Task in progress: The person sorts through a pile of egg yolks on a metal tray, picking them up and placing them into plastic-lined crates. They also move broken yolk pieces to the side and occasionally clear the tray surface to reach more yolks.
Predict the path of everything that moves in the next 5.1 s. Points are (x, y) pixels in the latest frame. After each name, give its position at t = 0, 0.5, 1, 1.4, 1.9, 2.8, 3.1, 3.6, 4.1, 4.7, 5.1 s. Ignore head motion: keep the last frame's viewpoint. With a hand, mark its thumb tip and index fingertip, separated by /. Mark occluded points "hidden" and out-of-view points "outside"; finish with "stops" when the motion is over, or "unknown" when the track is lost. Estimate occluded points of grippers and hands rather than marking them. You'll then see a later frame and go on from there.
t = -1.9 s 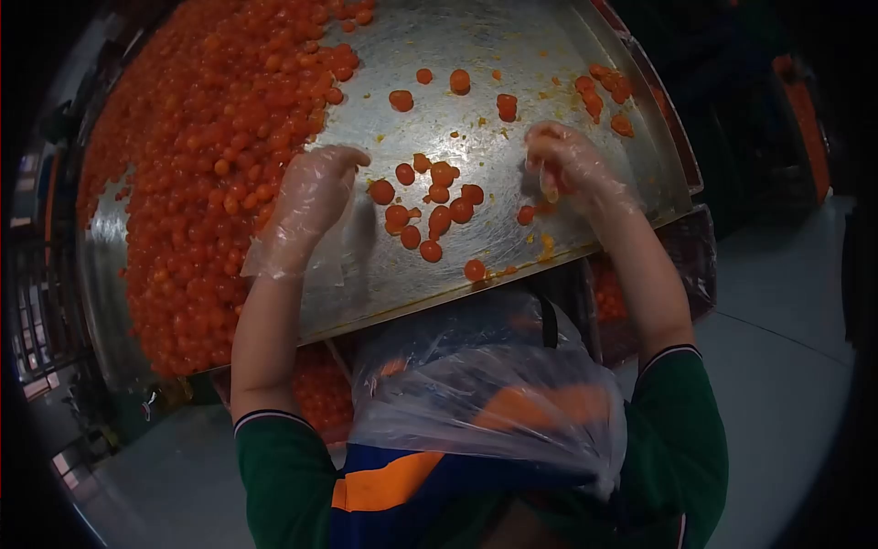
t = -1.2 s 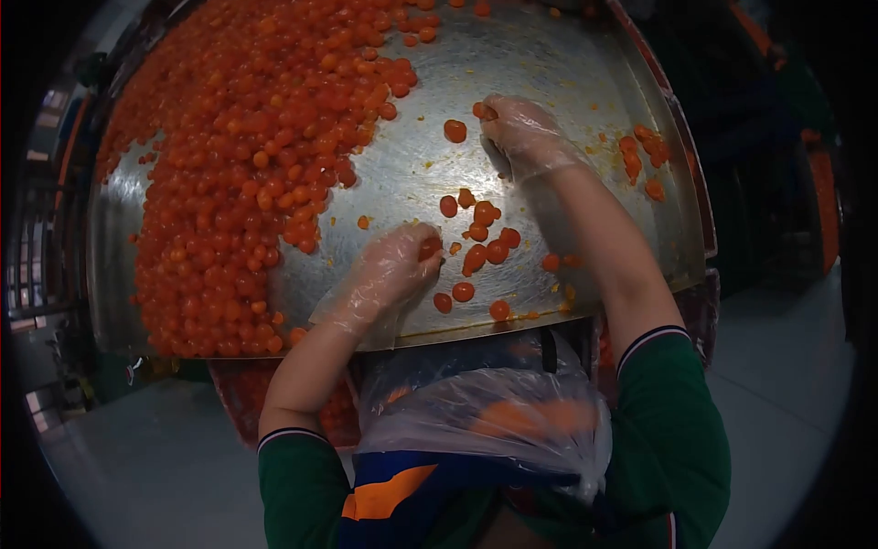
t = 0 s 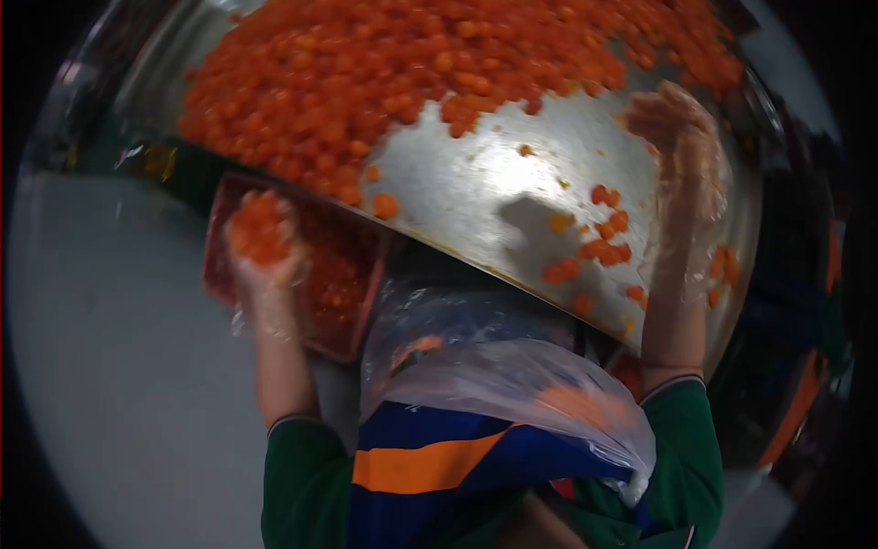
broken egg yolk pieces: (722, 270) (722, 270) (722, 270) (722, 270) (722, 270) (722, 270) (722, 270) (722, 270) (722, 270) (719, 296) (752, 333)
left hand: (228, 219)/(252, 195) (552, 265)/(566, 245) (602, 246)/(610, 237) (643, 229)/(642, 217) (449, 193)/(441, 203) (608, 217)/(609, 206) (608, 249)/(606, 243) (677, 335)/(706, 312) (621, 281)/(665, 214) (730, 291)/(724, 286) (761, 343)/(772, 332)
right hand: (691, 130)/(659, 86) (598, 262)/(599, 253) (619, 284)/(619, 275) (702, 276)/(704, 273) (683, 241)/(685, 235) (618, 308)/(622, 291) (643, 298)/(644, 288) (679, 284)/(668, 268) (669, 424)/(665, 410) (743, 316)/(735, 293) (768, 339)/(765, 317)

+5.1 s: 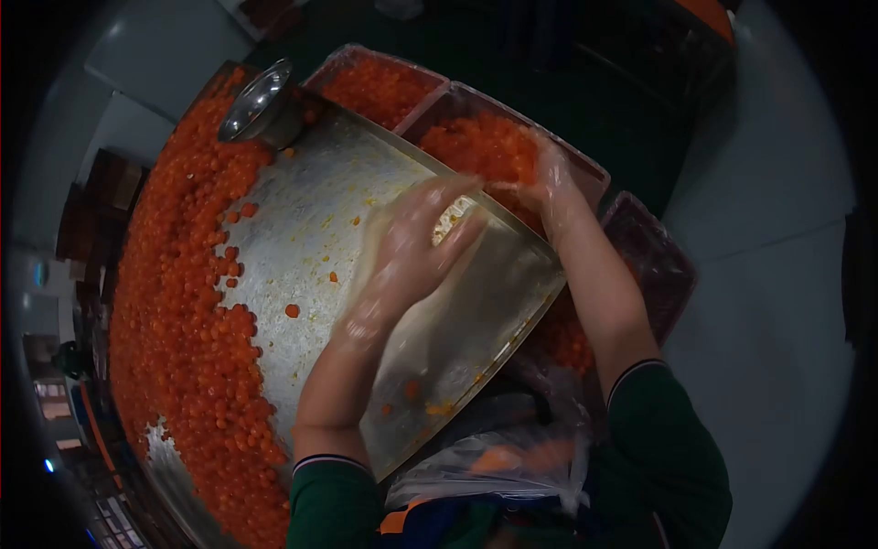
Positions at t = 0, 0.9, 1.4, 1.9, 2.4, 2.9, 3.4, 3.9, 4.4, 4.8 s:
large pile of egg yolks: (185, 323) (185, 323) (185, 323) (185, 323) (185, 323) (185, 323) (185, 323) (185, 323) (174, 383) (189, 343)
left hand: (478, 225)/(470, 184) (469, 241)/(457, 242) (479, 256)/(467, 236) (353, 388)/(359, 390) (336, 377)/(353, 381) (343, 374)/(350, 379) (307, 463)/(261, 452) (269, 488)/(243, 468) (205, 471)/(197, 459) (177, 410)/(161, 410)
right hand: (527, 125)/(496, 126) (597, 325)/(600, 319) (611, 274)/(618, 265) (514, 217)/(490, 177) (461, 160)/(457, 145) (541, 206)/(534, 201) (331, 236)/(334, 239) (193, 418)/(192, 390) (233, 457)/(223, 452) (261, 164)/(279, 142)

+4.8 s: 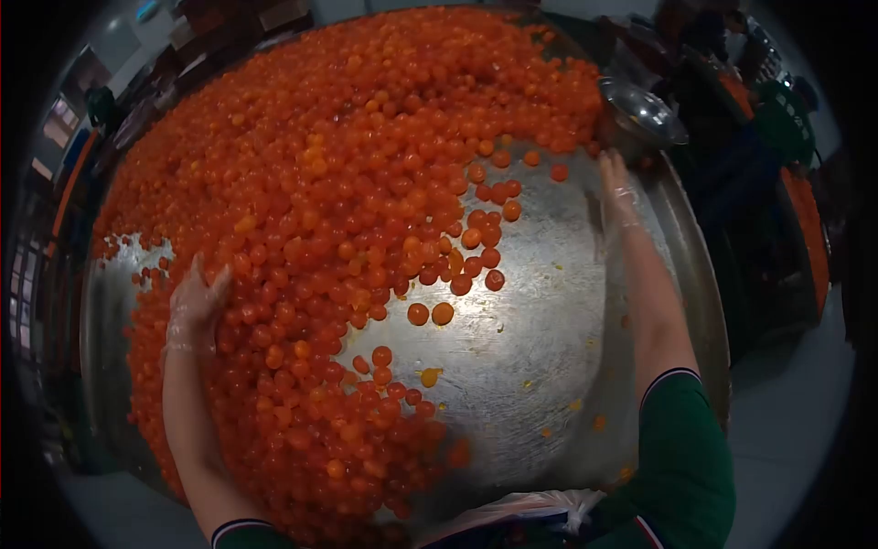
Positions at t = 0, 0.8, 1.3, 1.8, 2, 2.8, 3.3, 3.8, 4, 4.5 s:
large pile of egg yolks: (322, 213) (305, 235) (340, 432) (557, 475) stops
handful of egg yolks: hidden hidden (467, 443) (499, 502) (513, 502) (638, 446) stops
left hand: (226, 276)/(194, 253) (309, 259)/(310, 252) (476, 483)/(476, 450) (541, 539)/(528, 512) (524, 522)/(511, 490) (595, 442)/(588, 423) (613, 442)/(605, 433) (622, 431)/(613, 427) (629, 386)/(623, 372) (615, 401)/(612, 404)
right hand: (598, 154)/(608, 150) (352, 274)/(332, 240) (495, 442)/(475, 405) (487, 509)/(461, 484) (524, 508)/(513, 491) (682, 391)/(678, 380) (650, 408)/(651, 392) (651, 442)/(651, 431) (657, 420)/(654, 410) (659, 382)/(654, 379)

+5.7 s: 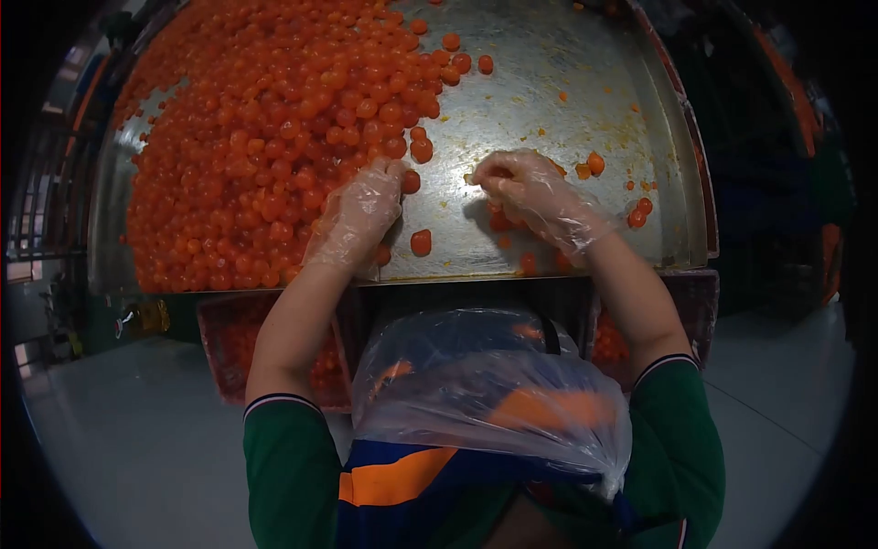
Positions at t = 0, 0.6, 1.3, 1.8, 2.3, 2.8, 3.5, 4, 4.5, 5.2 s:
handful of egg yolks: hidden hidden hidden (536, 219) (536, 219) (547, 201) (670, 248) hidden hidden hidden
left hand: (400, 185)/(401, 175) (370, 137)/(406, 139) (290, 279)/(280, 266) (303, 294)/(300, 283) (422, 265)/(405, 266) (524, 198)/(525, 187) (652, 167)/(652, 162) (592, 237)/(602, 243) (459, 198)/(463, 188) (542, 273)/(520, 273)
right hand: (484, 183)/(475, 187) (411, 116)/(408, 98) (473, 235)/(473, 225) (623, 190)/(611, 189) (555, 196)/(554, 193) (556, 181)/(551, 174) (701, 234)/(676, 211) (685, 236)/(689, 225) (576, 244)/(572, 232) (685, 263)/(681, 254)

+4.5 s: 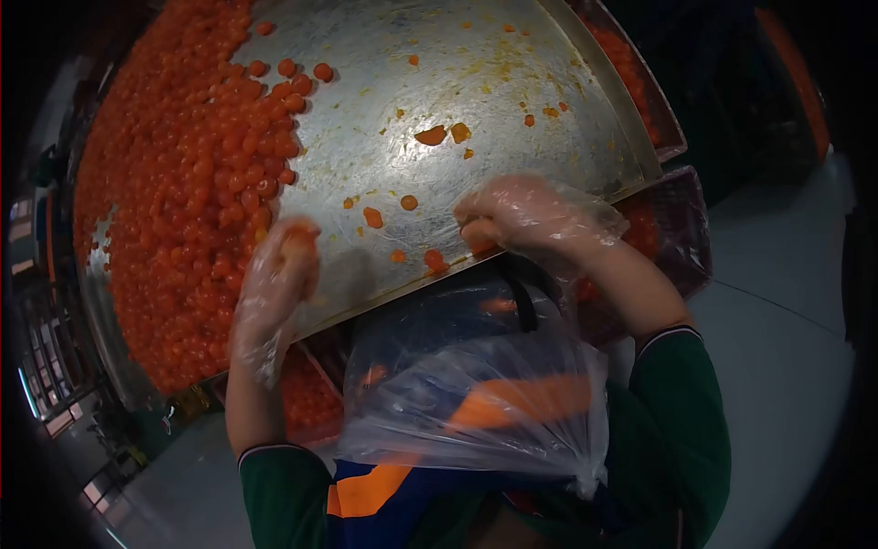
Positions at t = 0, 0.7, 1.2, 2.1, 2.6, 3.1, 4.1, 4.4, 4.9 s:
handful of egg yolks: hidden hidden hidden hidden (242, 259) (392, 247) (416, 223) (396, 226) (401, 228)
left hand: (310, 248)/(317, 231) (450, 266)/(434, 269) (308, 204)/(301, 205) (663, 260)/(642, 229) (275, 304)/(219, 294) (388, 270)/(347, 231) (384, 155)/(376, 142) (373, 219)/(358, 215) (367, 213)/(339, 186)
right hand: (472, 223)/(467, 209) (612, 202)/(607, 188) (515, 173)/(499, 123) (567, 78)/(539, 53) (248, 244)/(223, 211) (355, 232)/(350, 214) (438, 160)/(433, 156) (415, 239)/(414, 234) (303, 261)/(288, 227)

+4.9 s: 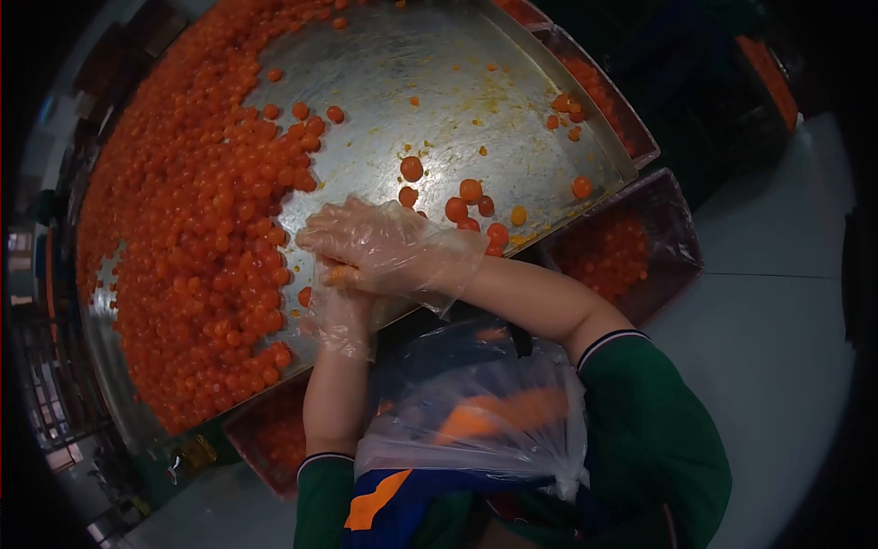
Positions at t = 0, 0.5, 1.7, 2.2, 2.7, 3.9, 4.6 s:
handful of egg yolks: (417, 246) (423, 245) (423, 245) (427, 225) (317, 238) hidden hidden
left hand: (385, 235)/(359, 211) (229, 429)/(233, 413) (378, 263)/(375, 260) (427, 189)/(443, 193) (285, 221)/(309, 209) (323, 303)/(323, 299) (420, 274)/(421, 267)
right hand: (334, 272)/(319, 242) (448, 172)/(449, 166) (479, 244)/(471, 234) (472, 123)/(459, 109) (576, 192)/(583, 176) (390, 224)/(386, 225) (479, 260)/(472, 243)

